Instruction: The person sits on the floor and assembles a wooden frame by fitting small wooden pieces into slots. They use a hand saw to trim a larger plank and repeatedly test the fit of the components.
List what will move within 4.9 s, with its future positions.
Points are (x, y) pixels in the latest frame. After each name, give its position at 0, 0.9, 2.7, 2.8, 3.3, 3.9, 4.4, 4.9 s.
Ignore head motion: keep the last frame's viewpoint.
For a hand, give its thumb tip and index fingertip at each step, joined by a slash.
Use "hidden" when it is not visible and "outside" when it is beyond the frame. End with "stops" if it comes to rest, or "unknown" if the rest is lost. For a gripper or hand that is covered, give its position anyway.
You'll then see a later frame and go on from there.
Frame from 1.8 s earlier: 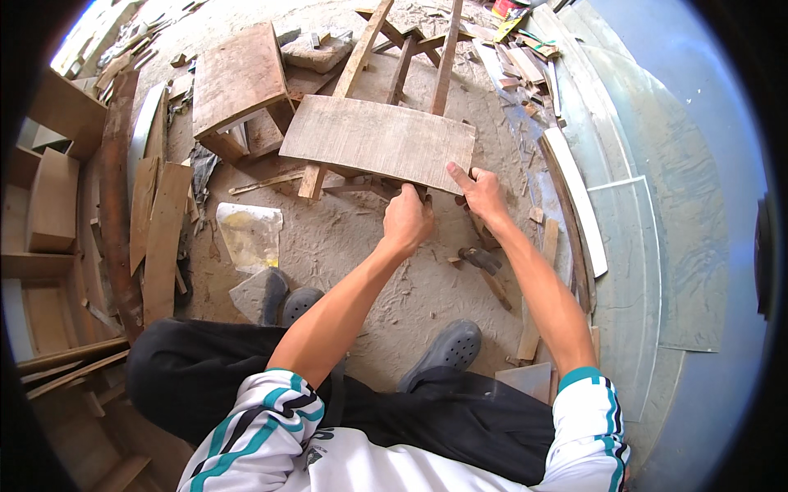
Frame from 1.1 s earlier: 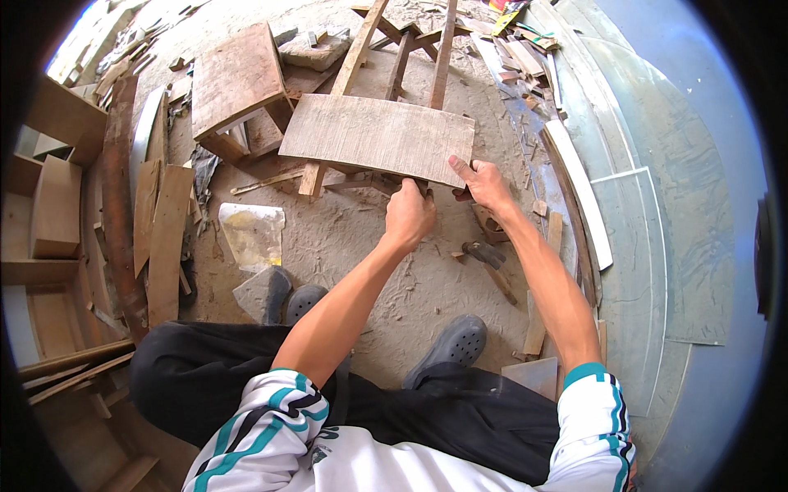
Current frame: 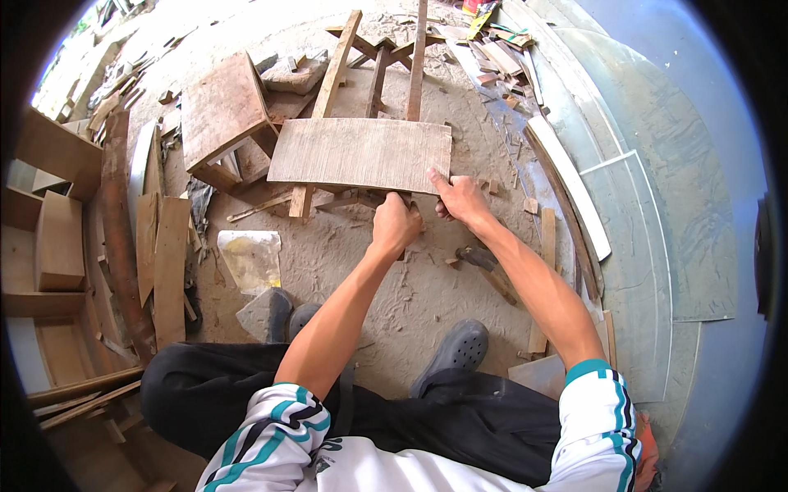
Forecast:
pale rectangular plywood board: (362, 154) (361, 153) (362, 154) (361, 155) (359, 141) (367, 113) (386, 114) (362, 151)
long thin dark wooden strip: (415, 93) (414, 90) (413, 102) (412, 103) (409, 89) (403, 69) (384, 68) (376, 95)
left hand: (414, 203)/(398, 208) (413, 205)/(400, 205) (416, 204)/(398, 208) (415, 205)/(397, 209) (401, 193)/(382, 202) (388, 162)/(377, 174) (362, 150)/(340, 148) (349, 210)/(337, 185)
right hand: (428, 171)/(440, 197) (429, 170)/(438, 195) (431, 169)/(445, 184) (431, 169)/(445, 185) (426, 140)/(426, 158) (434, 109)/(432, 124) (455, 123)/(449, 136) (438, 155)/(434, 170)

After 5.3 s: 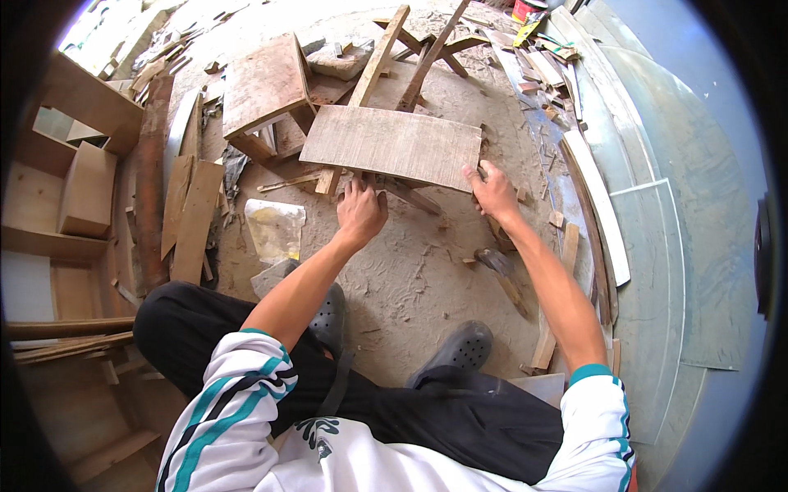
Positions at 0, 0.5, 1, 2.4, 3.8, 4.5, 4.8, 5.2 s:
pale rectangular plywood board: (393, 144) (393, 143) (395, 142) (396, 133) (514, 182) stops
long thin dark wooden strip: (412, 90) (413, 88) (413, 85) (426, 67) (455, 60) (538, 137) stops
left hand: (384, 194)/(370, 178) (384, 187)/(369, 172) (386, 188)/(369, 172) (378, 172)/(364, 172) (461, 115)/(448, 130) (519, 230)/(500, 228) (457, 181)/(448, 163) (425, 186)/(419, 158)
right hand: (465, 167)/(483, 161) (469, 164)/(473, 178) (472, 161)/(483, 159) (472, 140)/(468, 150) (527, 227)/(527, 239) (514, 179)/(523, 174) (518, 189)/(530, 181) (523, 203)/(539, 196)

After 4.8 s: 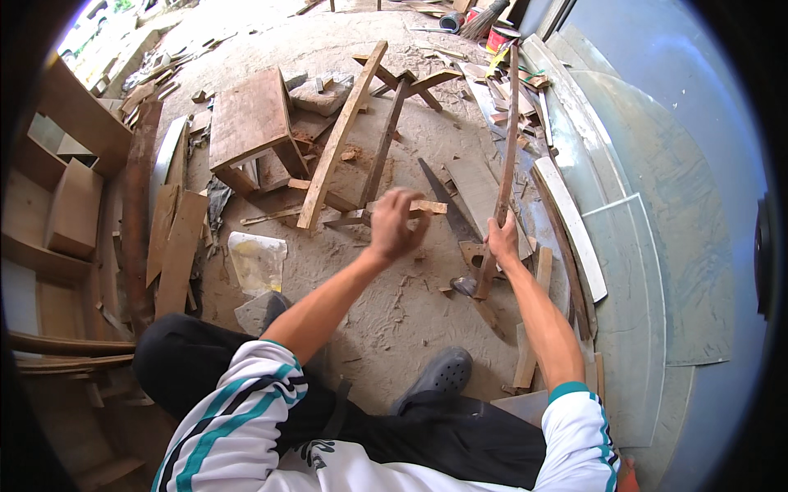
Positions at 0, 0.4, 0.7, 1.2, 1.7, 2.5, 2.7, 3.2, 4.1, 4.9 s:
small wooden block: (396, 205) (399, 205) (399, 204) (409, 169) (423, 179) (363, 160) (334, 171) (313, 149) (292, 125) (286, 126)
hand saw with wooden handle: (454, 215) (454, 215) (454, 215) (454, 215) (454, 215) (461, 219) (459, 218) (448, 154) (137, 40) (232, 83)
left hand: (432, 214)/(424, 198) (403, 220)/(397, 193) (403, 216)/(399, 193) (421, 178)/(406, 168) (432, 173)/(430, 186) (372, 172)/(357, 162) (351, 169)/(339, 173) (314, 121)/(297, 141) (295, 125)/(293, 123) (287, 120)/(287, 124)
right hand: (492, 219)/(504, 210) (497, 232)/(513, 224) (502, 234)/(519, 222) (524, 255)/(536, 239) (528, 251)/(535, 246) (463, 265)/(477, 261) (469, 263)/(476, 261) (499, 179)/(500, 195) (337, 121)/(333, 139) (281, 182)/(288, 198)

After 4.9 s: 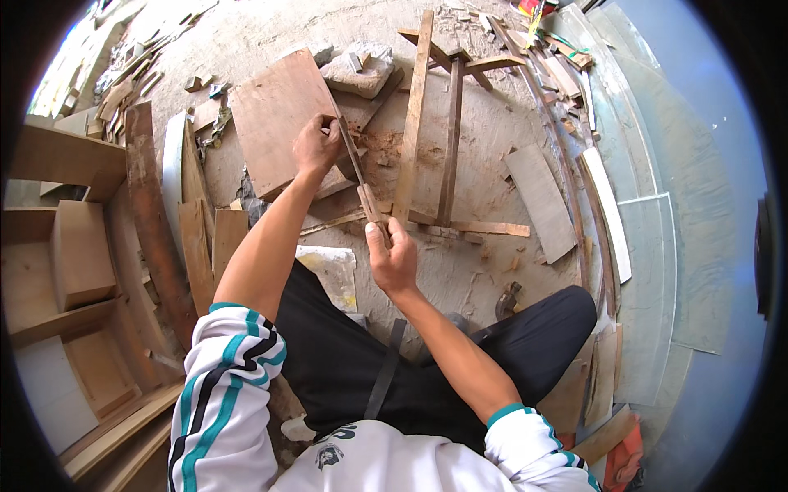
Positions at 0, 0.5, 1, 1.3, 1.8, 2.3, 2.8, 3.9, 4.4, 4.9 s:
small wooden block: (334, 127) (326, 131) (343, 130) (345, 127) (352, 127) stops
hand saw with wooden handle: (358, 172) (384, 154) (379, 149) (365, 139) (354, 138) (367, 139) (369, 140) (361, 124) (365, 126) (358, 106)
right hand: (371, 224)/(377, 236) (368, 232)/(374, 244) (366, 232)/(371, 245) (369, 234)/(374, 248) (367, 227)/(373, 245) (371, 232)/(378, 251) (369, 228)/(373, 247) (360, 212)/(360, 225) (361, 209)/(361, 229) (351, 188)/(349, 197)

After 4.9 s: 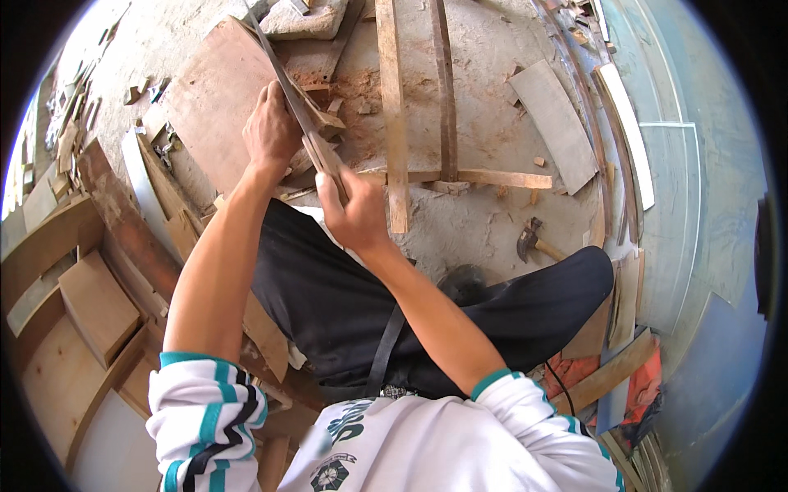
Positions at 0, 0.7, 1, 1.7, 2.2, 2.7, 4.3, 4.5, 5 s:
hand saw with wooden handle: (297, 108) (302, 110) (311, 128) (304, 116) (308, 121) (307, 117) (307, 122) (309, 126) (317, 147)
left hand: (298, 96)/(287, 94) (300, 93)/(290, 88) (281, 76)/(283, 91) (283, 87)/(282, 105) (284, 81)/(284, 96) (296, 92)/(291, 91) stops
right hand: (329, 182)/(331, 186) (330, 180)/(344, 195) (338, 194)/(349, 210) (334, 193)/(349, 218) (336, 188)/(346, 211) (336, 181)/(343, 204) (337, 196)/(341, 213) (338, 193)/(337, 206) (343, 216)/(343, 226)

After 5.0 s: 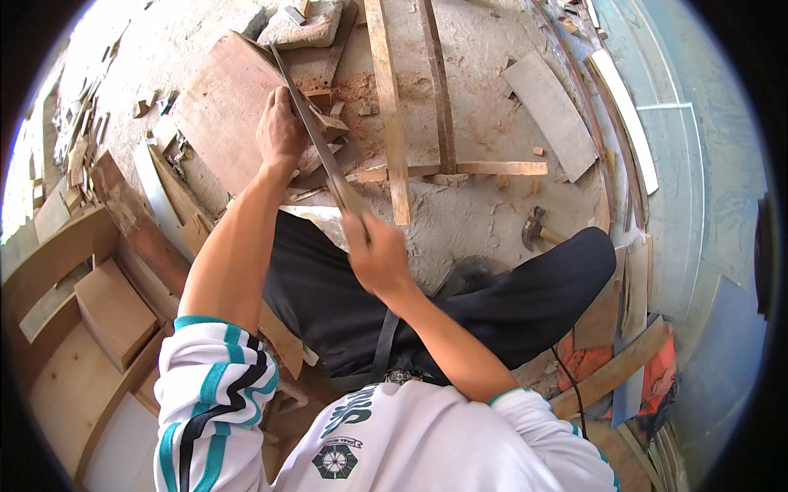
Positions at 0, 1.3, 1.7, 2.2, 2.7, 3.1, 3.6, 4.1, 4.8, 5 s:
small wooden block: (314, 95) (320, 92) (318, 91) (309, 94) (308, 92) (309, 91) (309, 85) stops
hand saw with wooden handle: (321, 145) (304, 94) (308, 105) (300, 101) (299, 99) (302, 97) (312, 112) (300, 92) (301, 90) (308, 109)
left hand: (302, 101)/(294, 95) (303, 96)/(296, 93) (297, 98)/(291, 97) (294, 90)/(289, 93) (288, 82)/(288, 92) (279, 82)/(294, 103) (282, 95)/(293, 116) (284, 96)/(298, 114) (283, 95)/(300, 111) (279, 93)/(296, 108)
right hand: (348, 208)/(349, 218) (330, 160)/(333, 174) (335, 174)/(335, 185) (326, 143)/(333, 170) (325, 156)/(336, 168) (333, 154)/(346, 176) (338, 173)/(352, 203) (326, 157)/(334, 172) (324, 145)/(336, 174) (337, 169)/(348, 200)

